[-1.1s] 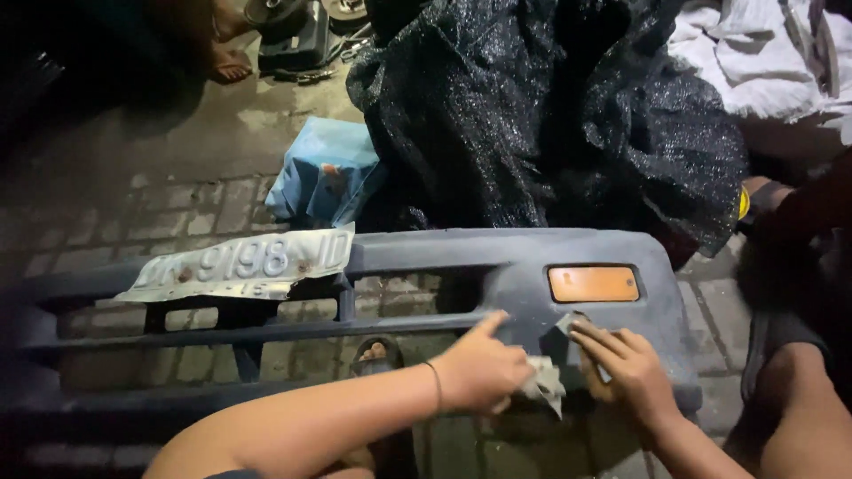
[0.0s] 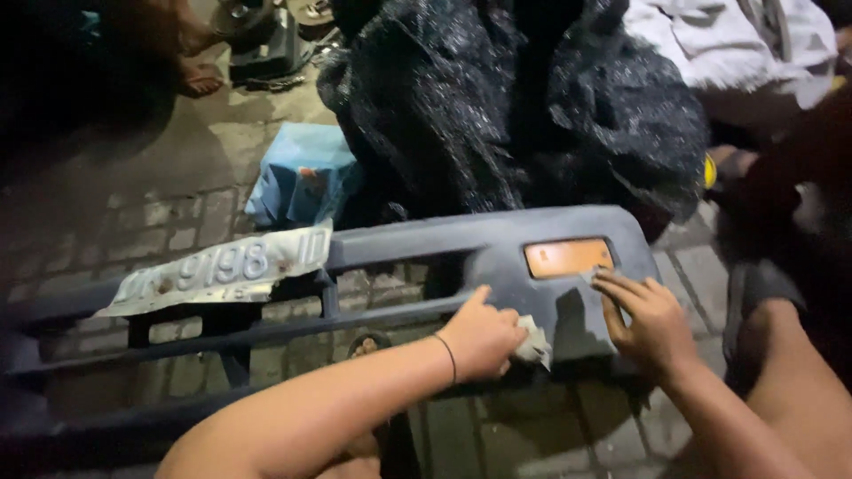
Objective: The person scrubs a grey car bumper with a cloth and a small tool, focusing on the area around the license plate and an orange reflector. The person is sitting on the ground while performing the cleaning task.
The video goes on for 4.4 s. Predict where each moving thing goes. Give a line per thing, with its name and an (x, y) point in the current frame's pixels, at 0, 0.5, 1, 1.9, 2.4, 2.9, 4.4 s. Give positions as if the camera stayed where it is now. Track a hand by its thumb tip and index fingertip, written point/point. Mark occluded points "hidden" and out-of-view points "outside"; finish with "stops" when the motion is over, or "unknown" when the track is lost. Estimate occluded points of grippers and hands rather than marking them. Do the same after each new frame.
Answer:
crumpled off-white cloth: (532, 343) (477, 298) (511, 276) (557, 338) stops
small grey sandpaper piece: (594, 278) (641, 384) (662, 369) (609, 344) (619, 357) (596, 316) (586, 305)
grey car bumper with license plate: (333, 319) (335, 337) (328, 338) (336, 325) stops
left hand: (503, 366)/(511, 343) (438, 311)/(449, 297) (492, 306)/(482, 282) (524, 370)/(534, 355) (518, 365)/(527, 358) (526, 375)/(534, 352) (522, 362)/(530, 342)
right hand: (603, 303)/(591, 282) (664, 417)/(646, 386) (699, 392)/(677, 369) (644, 361)/(618, 344) (640, 369)/(627, 358) (617, 332)/(607, 316) (611, 323)/(598, 303)

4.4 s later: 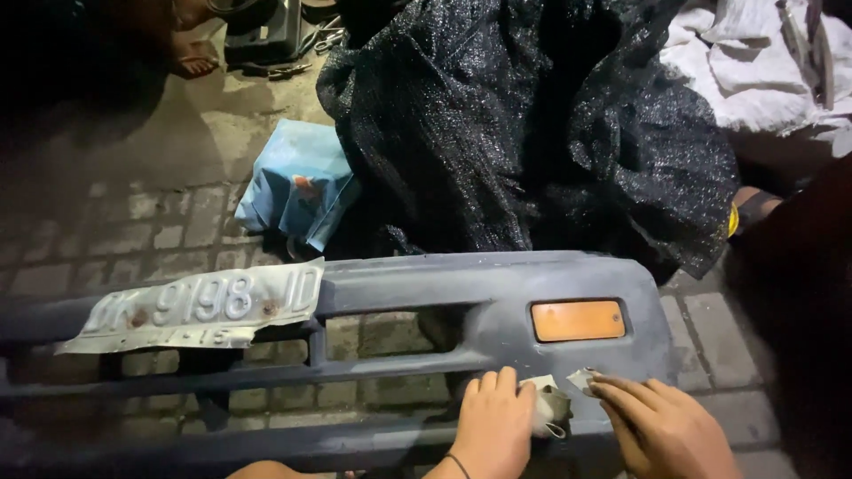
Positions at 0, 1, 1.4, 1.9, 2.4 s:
crumpled off-white cloth: (550, 406) (554, 405) (563, 422) (557, 406) (551, 425)
left hand: (510, 424)/(521, 404) (538, 414)/(531, 415) (527, 450)/(529, 438) (538, 425)/(528, 426) (531, 443)/(524, 435)

